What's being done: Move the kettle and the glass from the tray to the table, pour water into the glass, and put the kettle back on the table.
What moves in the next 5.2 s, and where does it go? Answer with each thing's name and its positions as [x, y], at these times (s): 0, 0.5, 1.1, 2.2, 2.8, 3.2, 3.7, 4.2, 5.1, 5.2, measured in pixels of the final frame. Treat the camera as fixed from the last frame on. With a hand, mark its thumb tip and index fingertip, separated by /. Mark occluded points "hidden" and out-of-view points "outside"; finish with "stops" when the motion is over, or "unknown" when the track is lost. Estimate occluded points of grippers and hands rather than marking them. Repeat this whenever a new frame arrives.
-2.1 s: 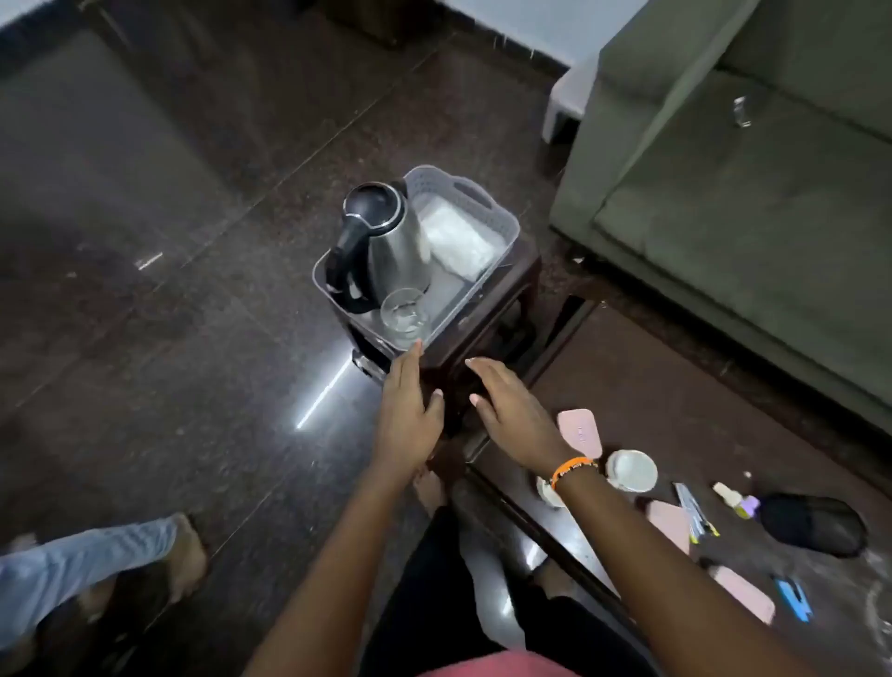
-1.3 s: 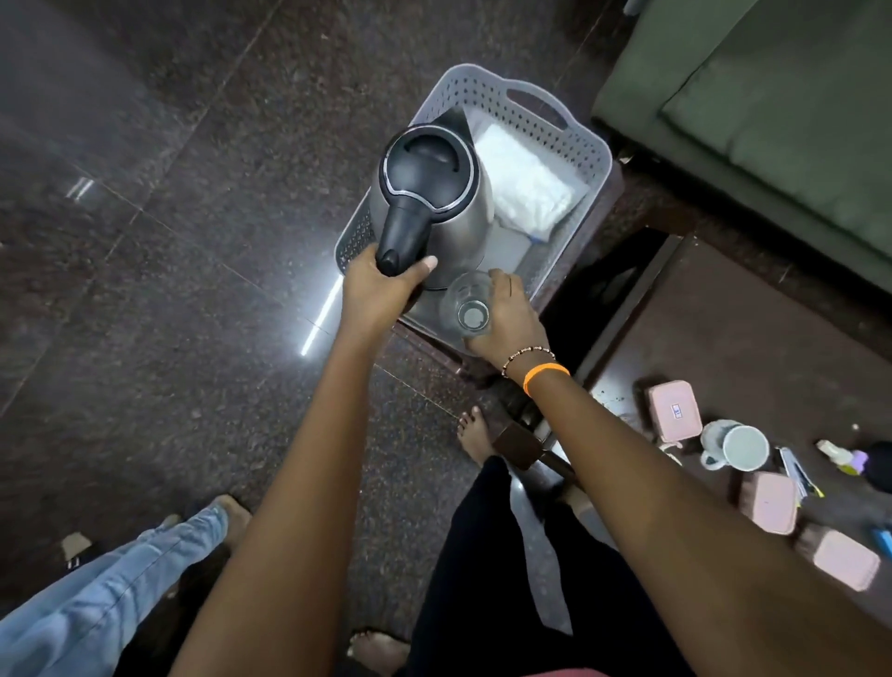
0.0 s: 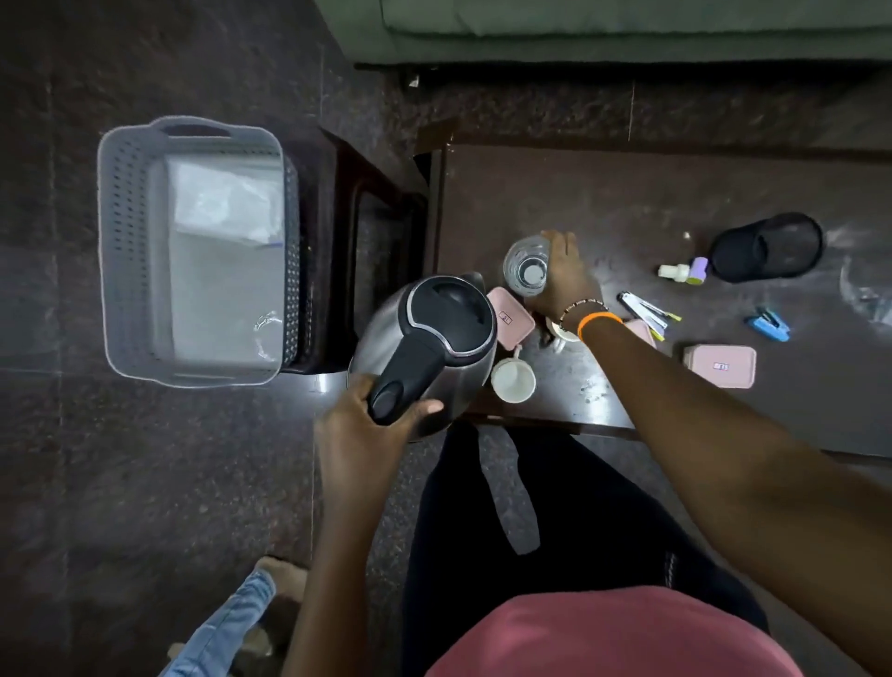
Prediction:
steel electric kettle with black lid: [426, 346] [494, 339] [530, 317] [565, 308] [558, 318] [549, 321] [533, 320] [545, 312] [558, 315] [556, 316]
left hand: [439, 400]/[399, 393] [477, 390]/[456, 395] [489, 349]/[481, 368] [518, 319]/[502, 351] [516, 328]/[495, 368] [510, 331]/[492, 368] [501, 332]/[479, 368] [512, 322]/[484, 363] [523, 321]/[494, 364] [522, 322]/[492, 363]
right hand: [524, 300]/[542, 237] [550, 309]/[561, 242] [575, 333]/[564, 282] [574, 341]/[564, 275] [577, 345]/[563, 274] [566, 301]/[566, 252] [557, 279]/[545, 235] stops

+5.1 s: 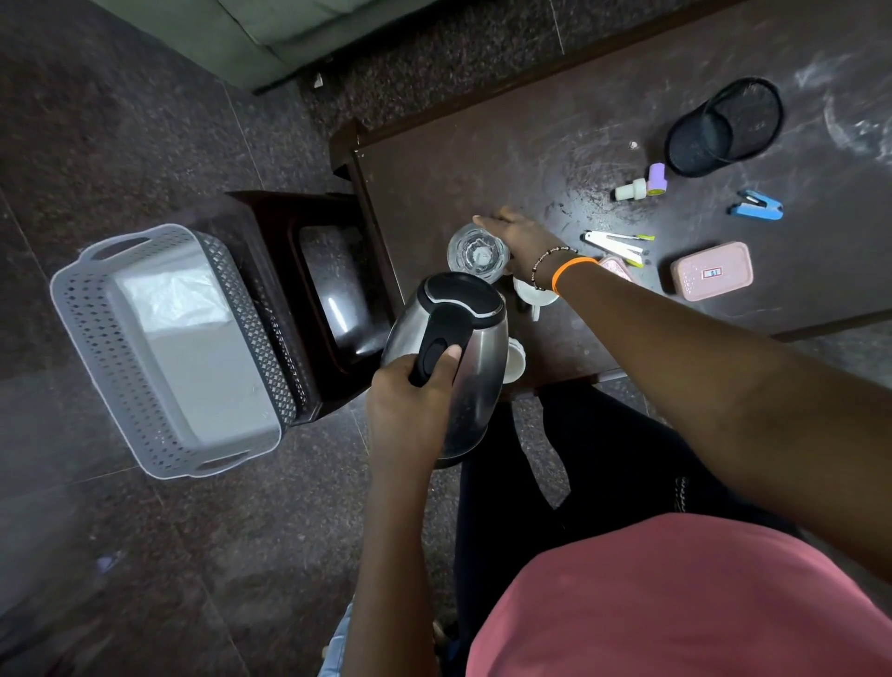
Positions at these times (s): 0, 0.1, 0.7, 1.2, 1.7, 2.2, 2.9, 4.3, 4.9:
steel electric kettle with black lid: [446, 356] [446, 357] [446, 359] [445, 360] [447, 360] [447, 362] [445, 359] [436, 342] [227, 376]
left hand: [450, 340]/[441, 388] [450, 342]/[440, 387] [446, 341]/[436, 390] [445, 343]/[433, 394] [448, 341]/[435, 391] [449, 340]/[439, 391] [447, 336]/[439, 387] [421, 421]/[398, 431] [153, 537]/[118, 558]
right hand: [505, 257]/[477, 213] [503, 257]/[477, 213] [497, 257]/[477, 213] [499, 255]/[477, 215] [495, 256]/[477, 215] [496, 256]/[478, 214] [500, 257]/[477, 214] [504, 269]/[478, 214] [281, 373]/[276, 363]

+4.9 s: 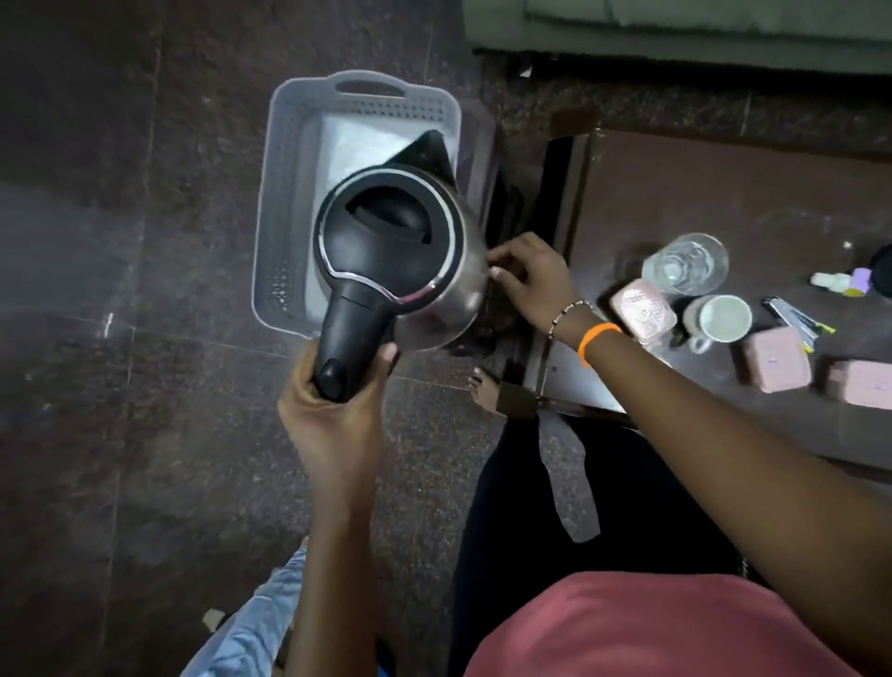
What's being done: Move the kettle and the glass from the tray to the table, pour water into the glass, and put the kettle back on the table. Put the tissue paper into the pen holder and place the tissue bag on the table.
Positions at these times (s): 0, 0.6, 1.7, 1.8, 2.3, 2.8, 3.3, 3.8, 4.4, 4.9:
steel electric kettle with black lid: [396, 258] [320, 242] [329, 241] stops
clear drinking glass: [687, 265] [687, 265] [687, 265] [681, 263] [664, 268] [797, 227] [827, 250] [838, 248] stops
clear tissue bag with blue zip: [374, 144] [374, 144] [374, 144] [374, 144] [374, 144] [374, 144] [374, 144] [374, 144] [374, 144] [403, 146]
left hand: [393, 345]/[370, 343] [301, 303]/[280, 295] [484, 343]/[434, 308] [559, 340]/[527, 295] [711, 328]/[716, 286] [775, 284]/[779, 252] [794, 304]/[799, 273] [761, 307]/[762, 276] [444, 311]/[433, 287] [410, 300]/[402, 278]
right hand: [497, 272]/[491, 261] [440, 274]/[445, 264] [613, 283]/[614, 258] [658, 284]/[668, 236] [701, 289]/[675, 231] [819, 257]/[849, 190] [843, 280]/[874, 215] [819, 273]/[837, 231] [469, 258]/[443, 248] [435, 215]/[423, 191]

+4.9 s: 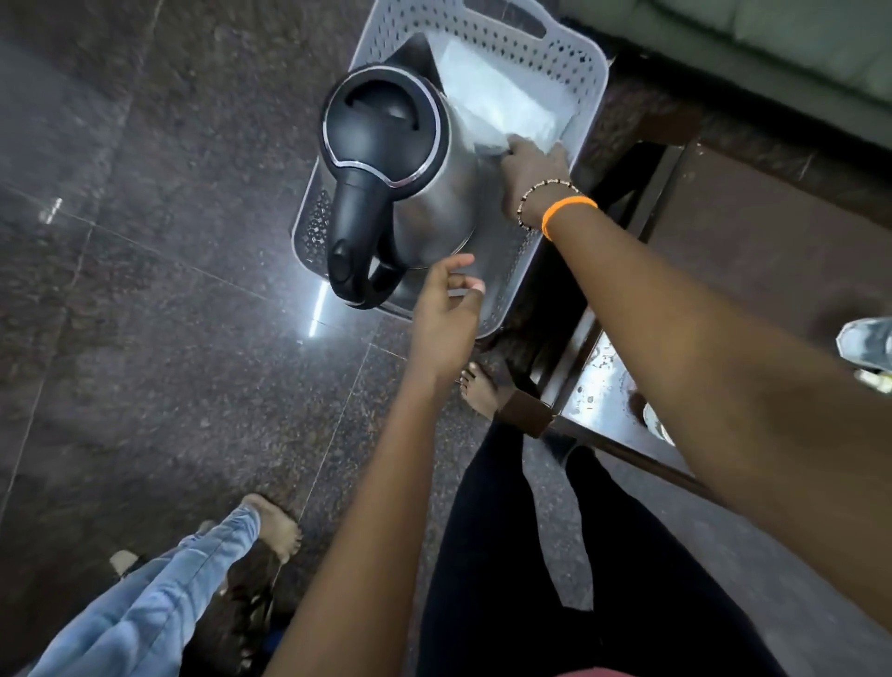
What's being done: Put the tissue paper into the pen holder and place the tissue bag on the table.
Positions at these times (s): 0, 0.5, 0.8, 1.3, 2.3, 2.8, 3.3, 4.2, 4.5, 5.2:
clear tissue bag with blue zip: [499, 98] [632, 178] [782, 355] outside outside outside outside outside outside outside
left hand: [477, 284]/[475, 256] [583, 240]/[583, 239] [810, 372]/[792, 397] outside outside outside outside outside outside outside
right hand: [516, 191]/[506, 159] [688, 252]/[709, 226] [828, 417]/[866, 392] outside outside outside outside outside outside outside

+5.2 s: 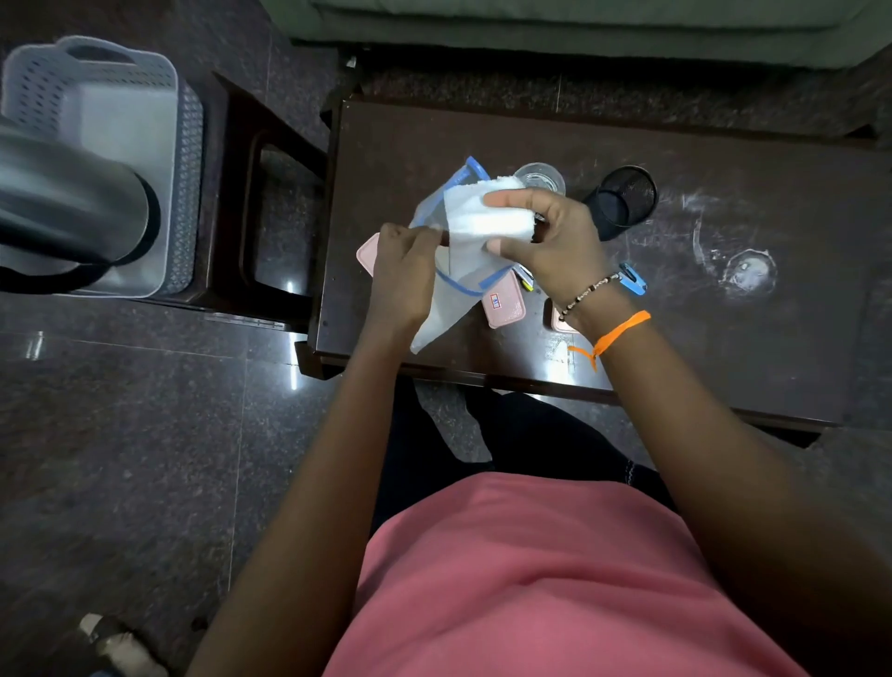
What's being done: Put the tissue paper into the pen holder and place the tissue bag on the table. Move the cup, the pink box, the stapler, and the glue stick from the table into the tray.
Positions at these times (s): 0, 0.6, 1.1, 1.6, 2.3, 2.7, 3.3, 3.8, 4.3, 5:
clear tissue bag with blue zip: [449, 265] [469, 184] [511, 225] [520, 250] [524, 296] [517, 294] [526, 316] [679, 324] [684, 314] [684, 314]
bunch of white tissue paper: [488, 223] [515, 245] [644, 195] [615, 189] [623, 200] stops
small white glue stick: [543, 238] [543, 238] [543, 238] [543, 238] [543, 238] [543, 238] [543, 238] [543, 238] [543, 238] [555, 276]
left hand: [433, 228]/[441, 244] [490, 217]/[492, 229] [508, 250]/[538, 237] [522, 256]/[547, 253] [500, 249]/[431, 210] [475, 297]/[464, 245] [495, 277]/[496, 278] [568, 289]/[568, 287] [565, 304]/[566, 307] [525, 277]/[532, 274]
right hand: [488, 243]/[487, 196] [509, 227]/[519, 203] [672, 213]/[667, 189] [617, 194]/[626, 178] [564, 289]/[552, 274] [569, 302]/[613, 258] [580, 326]/[586, 308] [672, 361]/[684, 360] [628, 334]/[621, 330] [568, 275]/[558, 262]

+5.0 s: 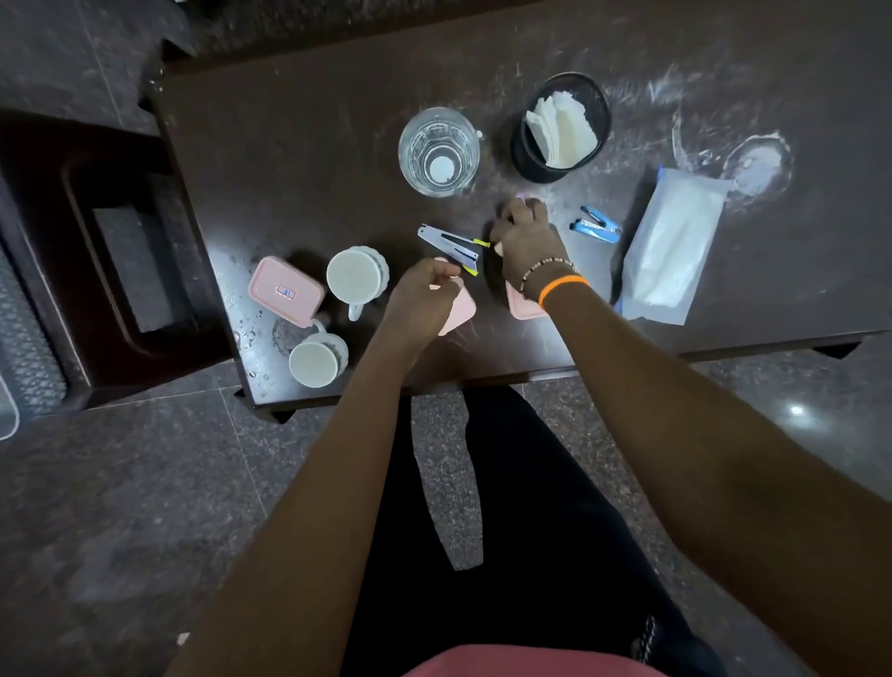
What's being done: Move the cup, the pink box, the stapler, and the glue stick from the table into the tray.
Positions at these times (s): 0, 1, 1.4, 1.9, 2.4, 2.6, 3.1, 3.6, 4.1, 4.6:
bunch of white tissue paper: [560, 130] [518, 148] stops
black mesh pen holder: [560, 128] [519, 145] stops
white cup with handle: [357, 275] [357, 275] [357, 275] [357, 275] [348, 278] [272, 306] outside outside outside outside
white cup with handle: [318, 360] [318, 360] [318, 360] [312, 361] [316, 364] [251, 390] outside [12, 375] outside outside
small white glue stick: [500, 247] [518, 256] stops
left hand: [454, 280]/[463, 271] [444, 245]/[416, 178] [430, 290]/[424, 251] [325, 389]/[322, 380] [285, 384]/[294, 371] [212, 414]/[228, 400] outside outside [6, 402]/[20, 394] [291, 337]/[292, 353]
right hand: [515, 245]/[500, 227] [539, 183]/[536, 180] [524, 205]/[526, 204] [388, 316]/[374, 323] [365, 296]/[372, 283] [300, 316]/[293, 309] outside outside [52, 329]/[60, 326] [413, 316]/[428, 281]

